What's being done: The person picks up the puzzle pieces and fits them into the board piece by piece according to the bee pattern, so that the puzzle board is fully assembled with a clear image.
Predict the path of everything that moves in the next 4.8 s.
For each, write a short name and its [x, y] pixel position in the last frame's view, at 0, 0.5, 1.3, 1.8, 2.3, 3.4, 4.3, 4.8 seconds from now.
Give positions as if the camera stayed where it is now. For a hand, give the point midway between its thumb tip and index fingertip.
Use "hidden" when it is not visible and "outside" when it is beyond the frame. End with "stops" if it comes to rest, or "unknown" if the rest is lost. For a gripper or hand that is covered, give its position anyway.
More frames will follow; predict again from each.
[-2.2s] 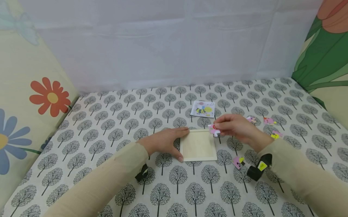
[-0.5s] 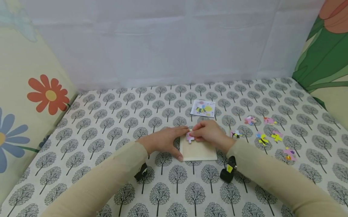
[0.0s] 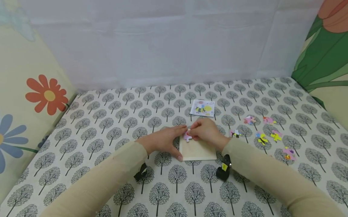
right hand: [178, 132] [177, 132] [177, 132] [177, 132] [180, 130] [202, 114] [227, 107] [237, 106]

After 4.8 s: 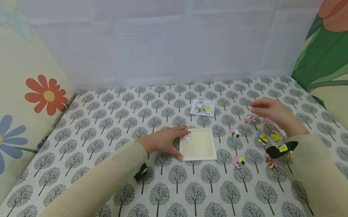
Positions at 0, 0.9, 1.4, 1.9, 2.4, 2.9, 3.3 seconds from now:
right hand: [237, 106] [234, 116] [233, 118] [235, 120] [239, 120] [240, 115] [241, 113]

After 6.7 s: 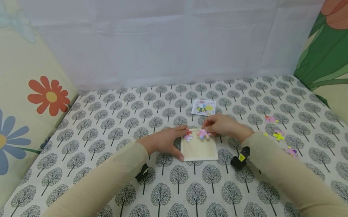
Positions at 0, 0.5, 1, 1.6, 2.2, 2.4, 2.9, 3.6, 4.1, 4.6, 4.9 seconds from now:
pink edge puzzle piece with blue patch: [203, 134] [198, 134] [195, 134] [195, 134] [194, 135] [194, 135] stops
right hand: [192, 130] [188, 129] [187, 130] [185, 131] [185, 132] [185, 132] [185, 132] [185, 131] [191, 126] [199, 121] [205, 117]

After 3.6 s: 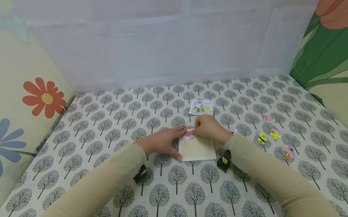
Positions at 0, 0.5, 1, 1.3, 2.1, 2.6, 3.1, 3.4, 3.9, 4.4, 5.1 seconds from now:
right hand: [183, 131] [189, 126] [197, 121] [203, 117] [217, 111] [230, 109] [243, 107] [249, 108] [250, 114] [249, 117] [254, 117]

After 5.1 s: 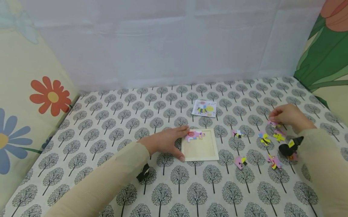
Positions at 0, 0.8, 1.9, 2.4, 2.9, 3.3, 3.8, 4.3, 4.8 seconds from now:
pink corner puzzle piece with yellow tab: [273, 122] [266, 118] [245, 122] [236, 126] [229, 128] [222, 130] [215, 133] [210, 134] [207, 134]
right hand: [257, 118] [251, 112] [230, 116] [223, 120] [216, 123] [211, 126] [205, 128] [200, 128] [198, 129]

